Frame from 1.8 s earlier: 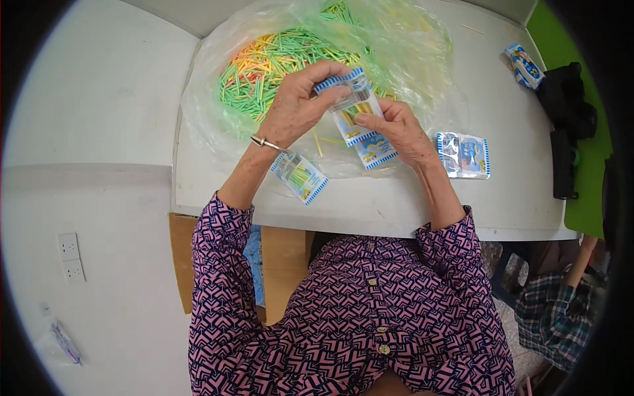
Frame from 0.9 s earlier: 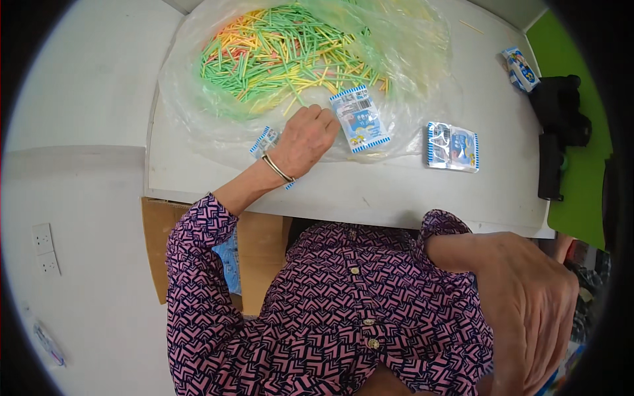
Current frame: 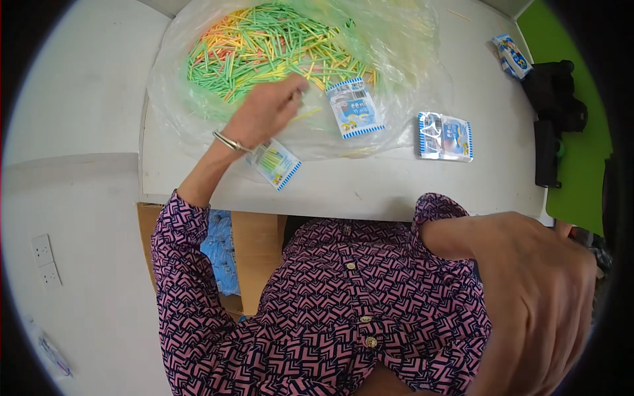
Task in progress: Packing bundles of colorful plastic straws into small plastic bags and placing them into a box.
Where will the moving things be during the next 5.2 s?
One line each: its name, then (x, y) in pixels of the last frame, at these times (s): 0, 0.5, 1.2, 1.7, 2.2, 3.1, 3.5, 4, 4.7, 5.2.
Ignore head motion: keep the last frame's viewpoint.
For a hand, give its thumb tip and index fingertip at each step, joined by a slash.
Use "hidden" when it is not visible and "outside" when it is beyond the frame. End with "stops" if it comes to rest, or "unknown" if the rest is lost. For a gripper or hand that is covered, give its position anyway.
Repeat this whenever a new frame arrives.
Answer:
small blue-and-white plastic bag: (418, 148) (343, 99) (334, 111) (340, 116) (337, 114) (337, 100) (334, 105) (324, 123) (272, 161) (272, 161)
small blue-and-white plastic bag: (355, 108) (355, 108) (355, 108) (355, 108) (355, 108) (355, 108) (355, 108) (355, 108) (342, 122) (338, 114)
few colorful plastic straws: hidden hidden (303, 60) (318, 83) hidden hidden hidden hidden hidden hidden
left hand: (294, 102)/(299, 89) (302, 80)/(307, 71) (305, 55)/(296, 29) (312, 71)/(315, 67) (330, 90)/(330, 70) (327, 111)/(331, 86) (331, 105)/(326, 74) (330, 118)/(327, 87) (325, 108)/(321, 82) (327, 97)/(327, 91)
right hand: (538, 259)/(534, 262) (349, 111)/(340, 97) (339, 116)/(331, 115) (346, 109)/(331, 112) (350, 98)/(330, 106) (346, 106)/(331, 108) (338, 121)/(329, 115) (331, 140)/(324, 135) (357, 112)/(364, 95) (349, 113)/(352, 114)

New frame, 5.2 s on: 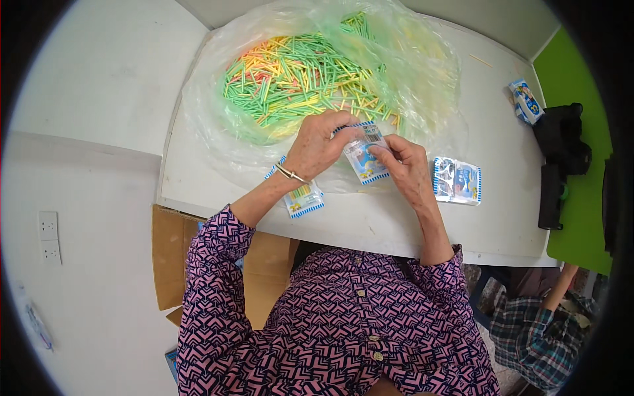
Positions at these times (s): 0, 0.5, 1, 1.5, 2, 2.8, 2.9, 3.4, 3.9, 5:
small blue-and-white plastic bag: (367, 153) (361, 156) (359, 161) (357, 160) (355, 162) (370, 108) (359, 77) (315, 66) (340, 101) (350, 146)
bundle of colorful plastic straws: hidden hidden hidden hidden hidden (292, 72) (310, 87) (331, 112) (290, 76) (326, 89)
left hand: (356, 134)/(356, 128) (311, 101)/(315, 95) (276, 64)/(294, 49) (279, 64)/(297, 50) (293, 62)/(295, 53) (290, 74)/(294, 73) (310, 84)/(324, 93) (338, 101)/(348, 110) (299, 68)/(313, 75) (345, 85)/(364, 102)
right hand: (374, 151)/(376, 152) (371, 151)/(377, 160) (368, 156)/(379, 166) (367, 155)/(378, 164) (365, 155)/(376, 162) (377, 113)/(367, 113) (365, 78)/(353, 73) (319, 66)/(313, 68) (350, 94)/(345, 100) (355, 143)/(353, 151)

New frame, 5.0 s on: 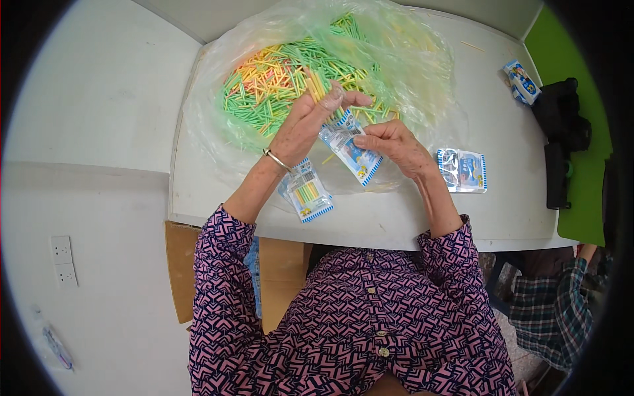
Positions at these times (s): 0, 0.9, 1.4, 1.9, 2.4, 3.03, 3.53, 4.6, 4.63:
small blue-and-white plastic bag: (353, 148) (353, 131) (358, 131) (350, 130) (303, 192) (293, 196) stops
small blue-and-white plastic bag: (462, 170) (462, 170) (462, 170) (462, 170) (459, 168) (436, 148) (424, 168) (333, 176) (333, 176)
bundle of colorful plastic straws: (323, 94) (349, 128) (359, 135) (351, 136) (302, 195) hidden hidden (295, 200) (295, 200)
left hand: (341, 89)/(362, 103) (348, 140)/(337, 89) (340, 119)/(338, 95) (348, 121)/(345, 99) (309, 178)/(309, 150) (429, 147)/(429, 134) (398, 158)/(402, 150) (259, 118)/(258, 112) (255, 127)/(253, 118)
right hand: (357, 143)/(356, 151) (362, 129)/(351, 128) (366, 122)/(354, 115) (352, 147)/(345, 140) (462, 168)/(471, 151) (444, 154)/(450, 129) (428, 172)/(431, 161) (341, 167)/(343, 162) (340, 167)/(341, 160)

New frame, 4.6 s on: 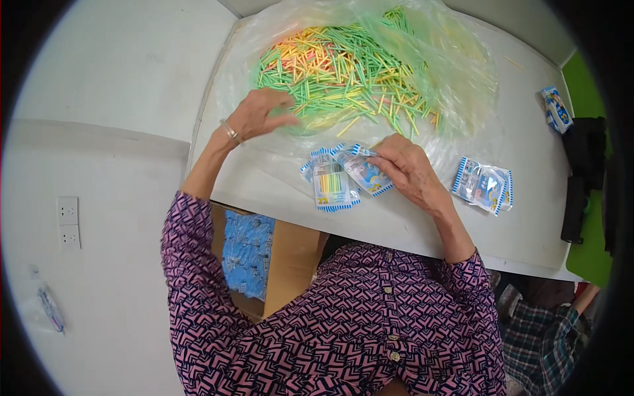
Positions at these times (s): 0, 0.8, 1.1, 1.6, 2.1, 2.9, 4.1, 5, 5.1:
small blue-and-white plastic bag: (367, 169) (311, 203) (313, 205) (311, 207) (383, 98) (392, 78) (388, 134) (386, 118) (390, 119)
bundle of green and yellow plastic straws: hidden hidden hidden hidden (321, 79) (339, 77) (362, 77) (387, 123) (390, 125)
left hand: (290, 107)/(289, 98) (290, 134)/(293, 117) (293, 130)/(301, 116) (306, 106)/(308, 98) (328, 84)/(327, 88) (350, 77)/(357, 80) (377, 85)/(395, 102) (370, 76)/(375, 69) (356, 56)/(362, 51)
right hand: (375, 161)/(377, 155) (307, 192)/(312, 188) (315, 198)/(314, 191) (311, 199)/(312, 191) (380, 100)/(371, 103) (400, 72)/(390, 69) (392, 123)/(385, 130) (396, 115)/(386, 113) (400, 115)/(388, 113)

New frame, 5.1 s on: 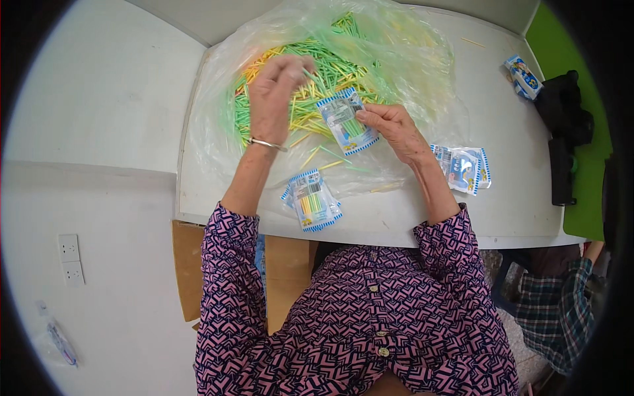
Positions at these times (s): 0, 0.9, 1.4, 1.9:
small blue-and-white plastic bag: (349, 122) (347, 134) (336, 190) (310, 199)
bundle of green and yellow plastic straws: (352, 128) (350, 142) (339, 198) (308, 205)
left hand: (305, 69)/(311, 63) (344, 129)/(345, 114) (338, 187)/(343, 175) (305, 179)/(308, 159)
right hand: (359, 116)/(349, 116) (350, 148)/(351, 151) (342, 200)/(345, 203) (461, 166)/(466, 152)

